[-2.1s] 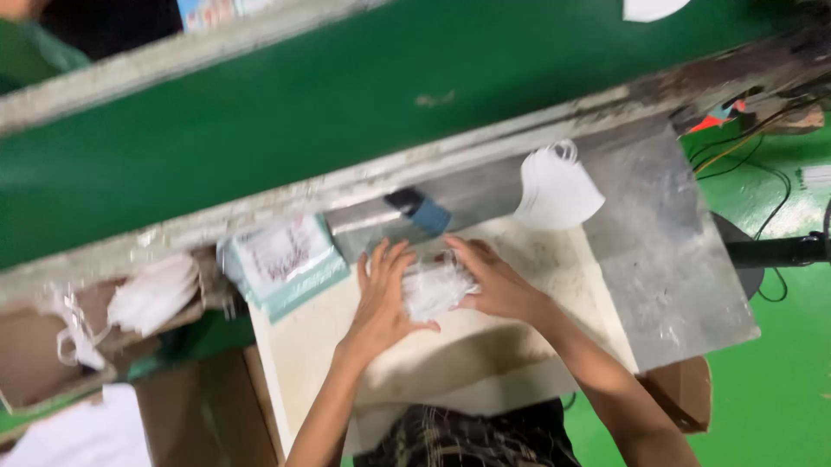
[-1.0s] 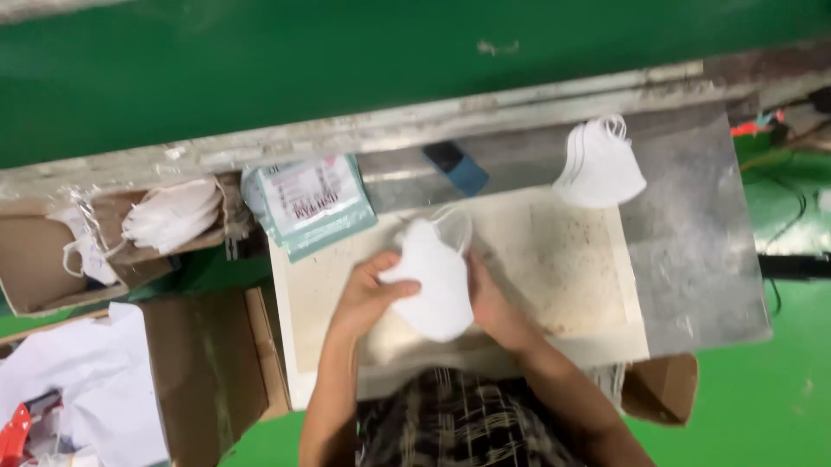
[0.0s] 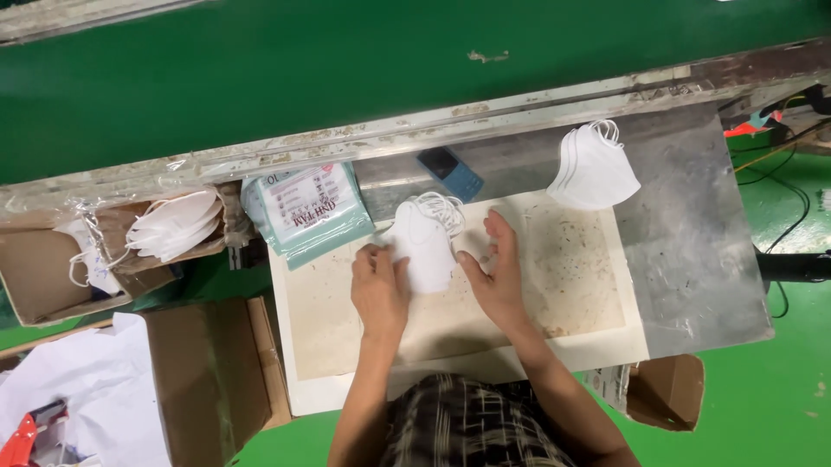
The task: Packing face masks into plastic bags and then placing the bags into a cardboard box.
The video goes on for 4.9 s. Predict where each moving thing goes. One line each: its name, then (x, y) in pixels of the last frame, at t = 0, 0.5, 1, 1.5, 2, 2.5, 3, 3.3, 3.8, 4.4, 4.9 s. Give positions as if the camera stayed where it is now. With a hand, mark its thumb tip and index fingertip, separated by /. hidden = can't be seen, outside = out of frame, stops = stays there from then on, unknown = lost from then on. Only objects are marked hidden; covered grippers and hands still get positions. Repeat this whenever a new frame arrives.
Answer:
stack of white face masks: (423, 244) (421, 218) stops
single white face mask: (423, 246) (421, 251) (399, 272) (397, 268) (392, 274) (394, 271) (372, 289) (377, 283) (384, 279) (380, 284) (403, 272)
left hand: (407, 264)/(391, 248) (407, 282)/(401, 270) (363, 272)/(346, 255) (408, 301)/(400, 285) (172, 364)/(216, 377) (285, 317)/(281, 321) (291, 313)/(296, 305) (293, 307)/(302, 296) (298, 302)/(307, 278) (359, 324)/(357, 296) (371, 305)/(361, 273)
right hand: (461, 257)/(490, 215) (457, 274)/(460, 251) (464, 263)/(455, 262) (423, 287)/(404, 282) (554, 198)/(562, 204) (506, 197)/(451, 215) (486, 207)/(411, 220) (507, 213)/(423, 224) (503, 214)/(434, 217) (419, 300)/(424, 236) (418, 299)/(423, 243)

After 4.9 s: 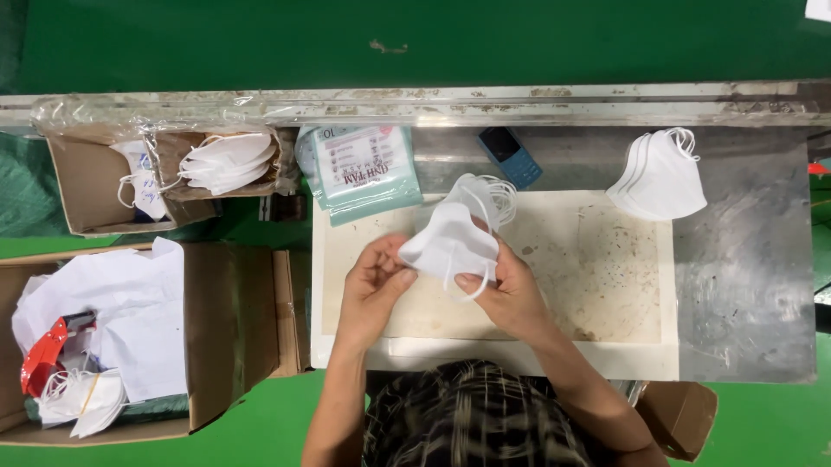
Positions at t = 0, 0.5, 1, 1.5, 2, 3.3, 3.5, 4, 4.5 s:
stack of white face masks: (478, 197) (481, 227) (480, 244) (476, 267) (483, 250) (488, 237) (482, 237) (480, 242) (473, 268)
single white face mask: (449, 246) (555, 269) (472, 254) hidden hidden hidden hidden hidden hidden
left hand: (413, 274)/(407, 241) (462, 238)/(444, 199) (453, 260)/(459, 239) (463, 303)/(452, 240) (462, 278)/(451, 249) (445, 292)/(414, 253) (444, 274)/(437, 274) (446, 272)/(425, 251) (445, 283)/(447, 252)
right hand: (461, 276)/(473, 221) (567, 274)/(564, 259) (478, 254)/(536, 181) (476, 271)/(492, 220) (477, 267)/(485, 233) (487, 260)/(498, 207) (479, 263)/(482, 230) (469, 270)/(471, 241) (476, 280)/(492, 208)

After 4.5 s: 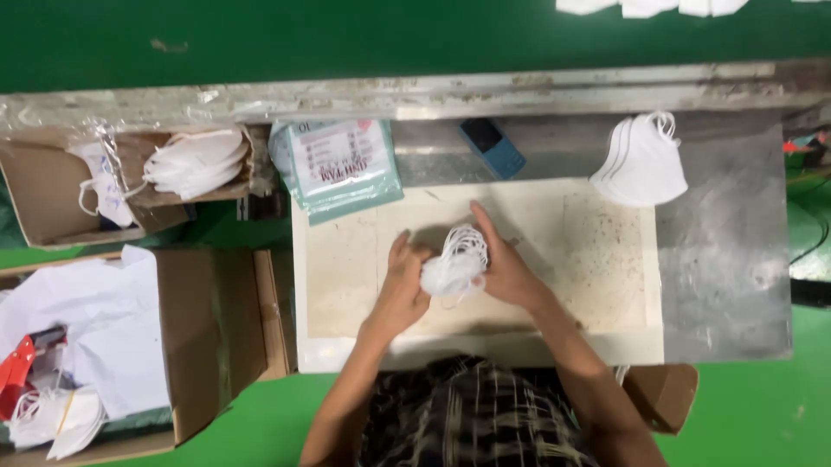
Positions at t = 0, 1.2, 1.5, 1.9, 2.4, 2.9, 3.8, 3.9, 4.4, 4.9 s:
stack of white face masks: (454, 266) (446, 263) (430, 264) (455, 267) (425, 245) (432, 257) (450, 271) (453, 297) (442, 285) (448, 287)
teal printed plastic bag: (344, 167) (354, 193) (374, 209) (409, 210) (334, 254) (379, 275) (436, 305) (444, 318) (428, 308) (444, 311)
left hand: (428, 281)/(428, 250) (373, 248)/(375, 239) (397, 266)/(393, 249) (436, 292)/(437, 283) (404, 262)/(395, 250) (453, 294)/(467, 288) (428, 302)/(437, 281) (434, 305)/(445, 285) (417, 306)/(407, 255) (417, 312)/(429, 296)
right hand: (458, 277)/(472, 203) (457, 249)/(451, 236) (436, 247)/(431, 242) (464, 252)/(463, 249) (453, 305)/(481, 198) (451, 262)/(442, 244) (460, 274)/(471, 269) (459, 286)/(467, 281) (451, 295)/(452, 271) (457, 281)/(464, 266)

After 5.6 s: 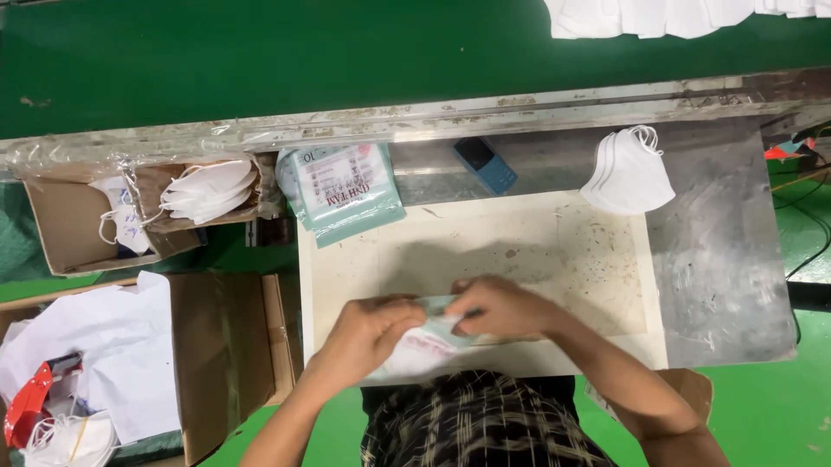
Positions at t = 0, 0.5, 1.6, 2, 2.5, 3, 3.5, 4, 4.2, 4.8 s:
stack of white face masks: (418, 348) (408, 317) (380, 281) hidden hidden hidden hidden hidden hidden hidden
teal printed plastic bag: (419, 340) (408, 305) (375, 267) hidden hidden hidden hidden hidden hidden hidden
stack of white face masks: hidden hidden (457, 9) (457, 9) outside (458, 247) (446, 267) (365, 367) (415, 375) (437, 246)
left hand: (418, 325)/(424, 315) (378, 284)/(354, 266) (305, 252)/(317, 253) (164, 100)/(199, 91) outside (451, 283)/(428, 196) (465, 293)/(428, 230) (408, 328)/(409, 288) (363, 362)/(380, 354) (414, 277)/(398, 247)
right hand: (454, 330)/(444, 326) (450, 271)/(454, 261) (432, 273)/(417, 219) (501, 177)/(502, 136) (503, 60)/(506, 35) (481, 257)/(481, 189) (453, 282)/(459, 209) (510, 225)/(498, 192) (519, 214)/(504, 191) (453, 276)/(441, 255)

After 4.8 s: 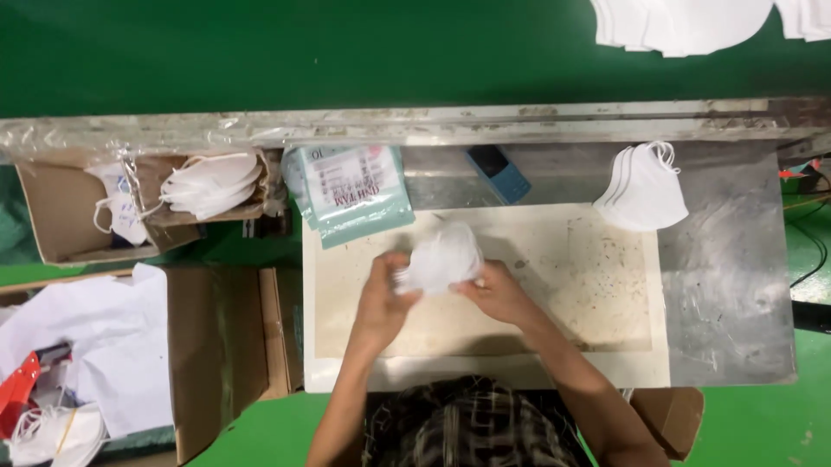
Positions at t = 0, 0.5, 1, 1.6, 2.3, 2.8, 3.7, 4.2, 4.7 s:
stack of white face masks: (441, 259) (447, 266) (446, 273) (458, 289) (430, 261) (434, 297) (435, 310) (452, 312) (435, 315)
teal printed plastic bag: (357, 192) (357, 192) (359, 212) (411, 240) (333, 280) (427, 304) (425, 312) (439, 320) (425, 315)
left hand: (418, 291)/(403, 261) (367, 239)/(370, 225) (380, 272)/(383, 262) (442, 308)/(447, 296) (411, 289)/(399, 263) (425, 317)/(397, 267) (407, 308)/(408, 288) (436, 309)/(434, 298) (406, 309)/(407, 292)
right hand: (456, 290)/(445, 268) (462, 258)/(457, 249) (455, 261)/(448, 251) (469, 275)/(464, 270) (459, 280)/(455, 253) (467, 296)/(452, 286) (476, 285)/(476, 279) (459, 293)/(460, 286) (481, 275)/(479, 272)

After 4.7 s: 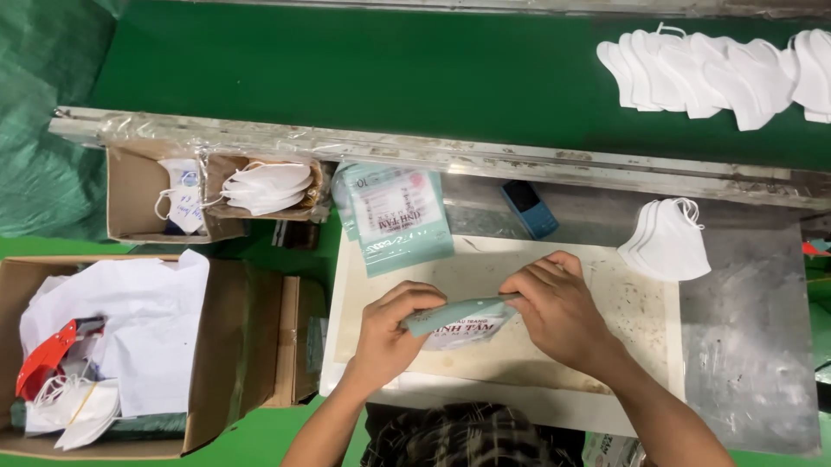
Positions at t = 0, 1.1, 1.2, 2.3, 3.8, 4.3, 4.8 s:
stack of white face masks: (678, 73) (678, 73) (678, 73) (561, 73) (498, 281) (412, 382) (476, 286)
left hand: (438, 320)/(441, 303) (451, 320)/(449, 296) (402, 295)/(411, 298) (495, 45)/(437, 52) (477, 317)/(473, 279) (420, 403)/(434, 391) (455, 309)/(451, 293)
right hand: (511, 299)/(509, 295) (485, 315)/(487, 308) (484, 310)/(488, 274) (617, 135)/(633, 101) (490, 306)/(515, 245) (561, 262)/(539, 239) (490, 312)/(479, 282)

